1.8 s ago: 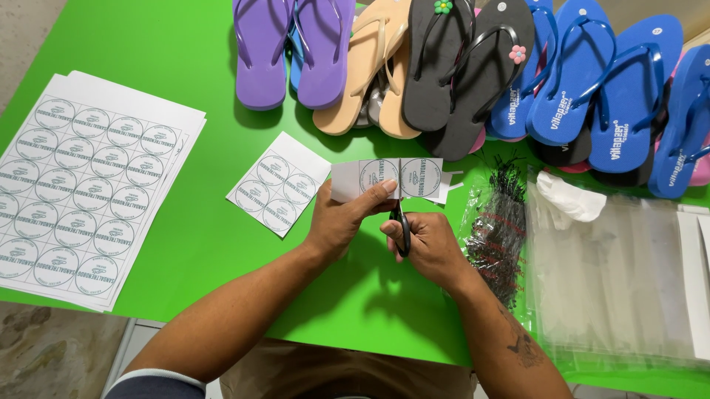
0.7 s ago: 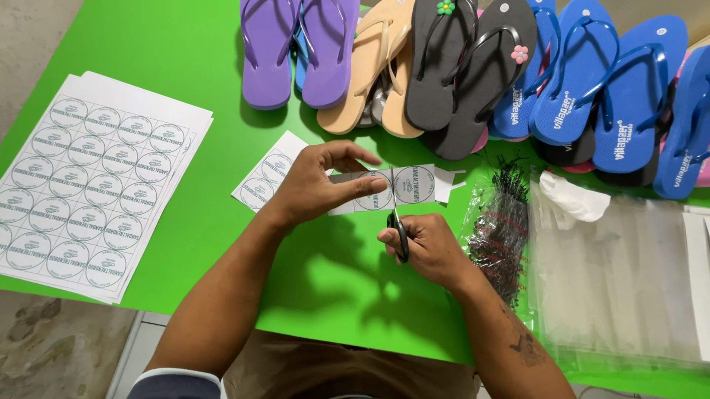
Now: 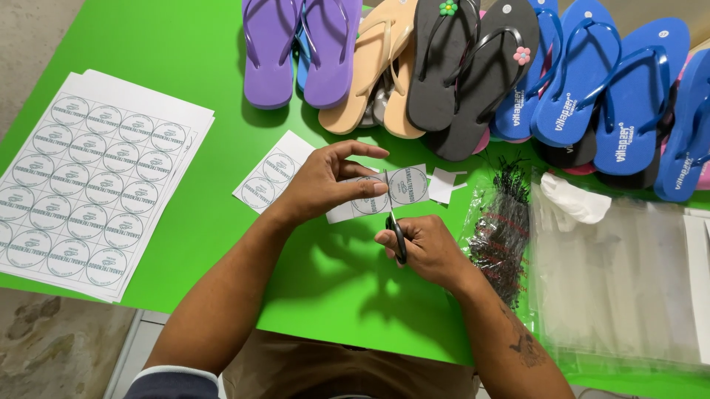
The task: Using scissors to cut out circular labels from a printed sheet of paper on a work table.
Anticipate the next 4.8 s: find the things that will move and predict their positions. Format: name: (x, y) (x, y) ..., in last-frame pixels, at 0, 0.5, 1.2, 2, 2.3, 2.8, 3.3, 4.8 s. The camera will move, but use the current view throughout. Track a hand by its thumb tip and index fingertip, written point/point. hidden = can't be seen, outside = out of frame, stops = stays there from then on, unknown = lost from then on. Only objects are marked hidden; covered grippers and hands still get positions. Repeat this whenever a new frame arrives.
black-handled scissors: (394, 222) (392, 225) (390, 228) (389, 227) (421, 201) (434, 190) (451, 182) (461, 195)
printed label strip: (369, 193) (366, 196) (363, 201) (361, 202) (335, 180) (334, 211) (331, 209) (393, 170)
single square printed label: (407, 185) (405, 187) (400, 190) (399, 188) (372, 136) (371, 179) (371, 179) hidden
left hand: (384, 192)/(386, 155) (387, 207)/(394, 151) (366, 207)/(400, 175) (367, 206)/(397, 165) (347, 167)/(360, 124) (339, 199)/(356, 161) (333, 197)/(338, 157) (391, 196)/(363, 113)
right hand: (375, 229)/(391, 257) (373, 234)/(392, 260) (372, 238)/(393, 264) (372, 236)/(395, 264) (401, 203)/(405, 237) (416, 186)/(409, 223) (444, 177)/(415, 189) (407, 195)/(435, 179)

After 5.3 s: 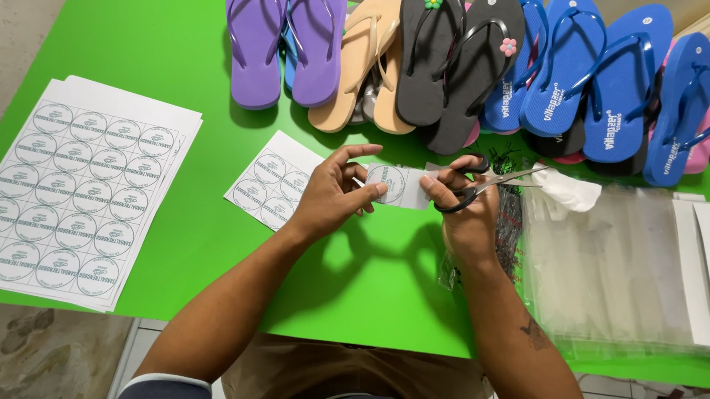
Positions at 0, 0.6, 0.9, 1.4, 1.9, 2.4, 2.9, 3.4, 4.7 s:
black-handled scissors: (475, 186) (446, 178) (395, 217) stops
printed label strip: (387, 184) (357, 151) (353, 148) (365, 161) (367, 165) (368, 164) (366, 164) (366, 163) (360, 166)
left hand: (384, 190)/(377, 149) (365, 153)/(357, 167) (361, 147)/(355, 157) (375, 160)/(367, 169) (377, 161)/(368, 170) (377, 161)/(369, 171) (378, 162)/(368, 171) (376, 160)/(368, 170) (374, 158)/(366, 168)
right hand: (425, 176)/(453, 163) (444, 177)/(409, 194) (387, 218)/(384, 250) (385, 217)/(386, 252) (380, 218)/(391, 252) (381, 216)/(392, 252) (380, 217)/(389, 253) (380, 216)/(389, 252) (375, 220)/(389, 253)

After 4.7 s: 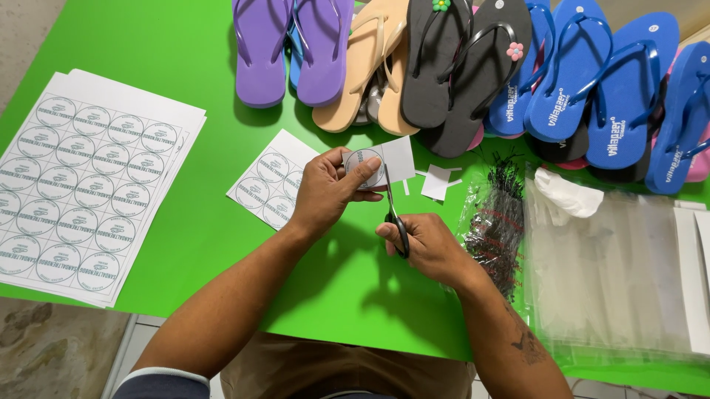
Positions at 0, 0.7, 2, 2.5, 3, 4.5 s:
printed label strip: (365, 167) (369, 171) (367, 172) (370, 175) (368, 175) (372, 181)

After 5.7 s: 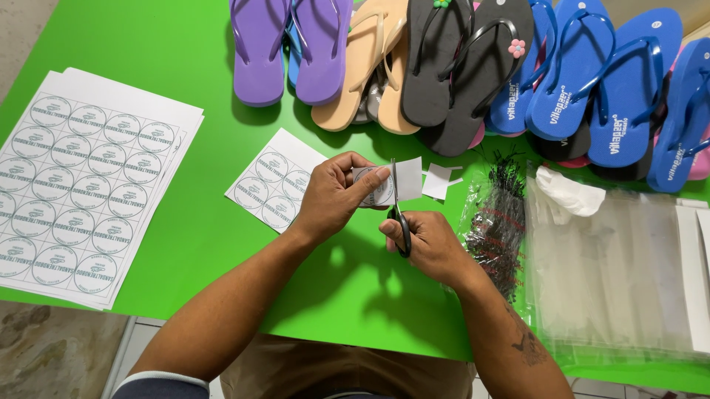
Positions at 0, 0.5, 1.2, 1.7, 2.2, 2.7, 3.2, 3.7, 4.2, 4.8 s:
black-handled scissors: (397, 214) (397, 213) (404, 209) (457, 193) (451, 189) (454, 189) (456, 188) (452, 188) (452, 187) (415, 195)
printed label strip: (375, 185) (374, 185) (378, 188) (377, 184) (391, 180) (395, 174) (385, 164) (360, 173) (360, 181) (361, 179)
left hand: (385, 172)/(382, 174) (386, 172)/(382, 174) (387, 173)/(384, 174) (389, 187)/(388, 168) (382, 173)/(368, 143) (371, 154)/(375, 169) (363, 157)/(365, 167) (344, 162)/(336, 169) (346, 172)/(338, 159) (359, 200)/(361, 153)
right hand: (382, 218)/(392, 249) (380, 215)/(392, 248) (382, 207)/(394, 248) (404, 189)/(429, 176) (407, 191)/(436, 177) (411, 188)/(443, 176) (415, 187)/(444, 175) (413, 188)/(441, 175) (413, 187)/(441, 175) (389, 216)/(406, 188)

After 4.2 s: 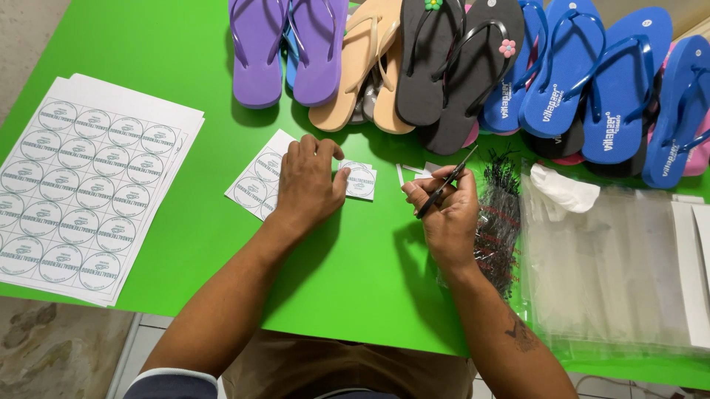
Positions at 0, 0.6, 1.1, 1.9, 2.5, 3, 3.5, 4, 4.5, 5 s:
black-handled scissors: (446, 184) (410, 192) (400, 195) (402, 188) (402, 182) (402, 179) (401, 180) (420, 177) (432, 179) (436, 179)
small sheet with four circular labels: (264, 180) (264, 180) (264, 180) (295, 190) (276, 182) (278, 178) (286, 179) (343, 150) (360, 143) (375, 143)
left hand: (344, 171)/(336, 158) (356, 198)/(357, 152) (332, 172)/(346, 143) (297, 145)/(286, 134) (300, 163)/(249, 136) (298, 168)/(254, 142) (292, 164)/(262, 136) (332, 131)/(323, 127) (365, 152)/(357, 150) (375, 162)/(369, 166)
right hand: (408, 184)/(435, 172) (385, 213)/(402, 186) (383, 217)/(396, 185) (384, 207)/(399, 177) (380, 199)/(395, 174) (379, 199)/(395, 174) (379, 201)/(395, 176) (398, 172)/(404, 172) (397, 179)/(424, 173) (402, 178)/(429, 173)

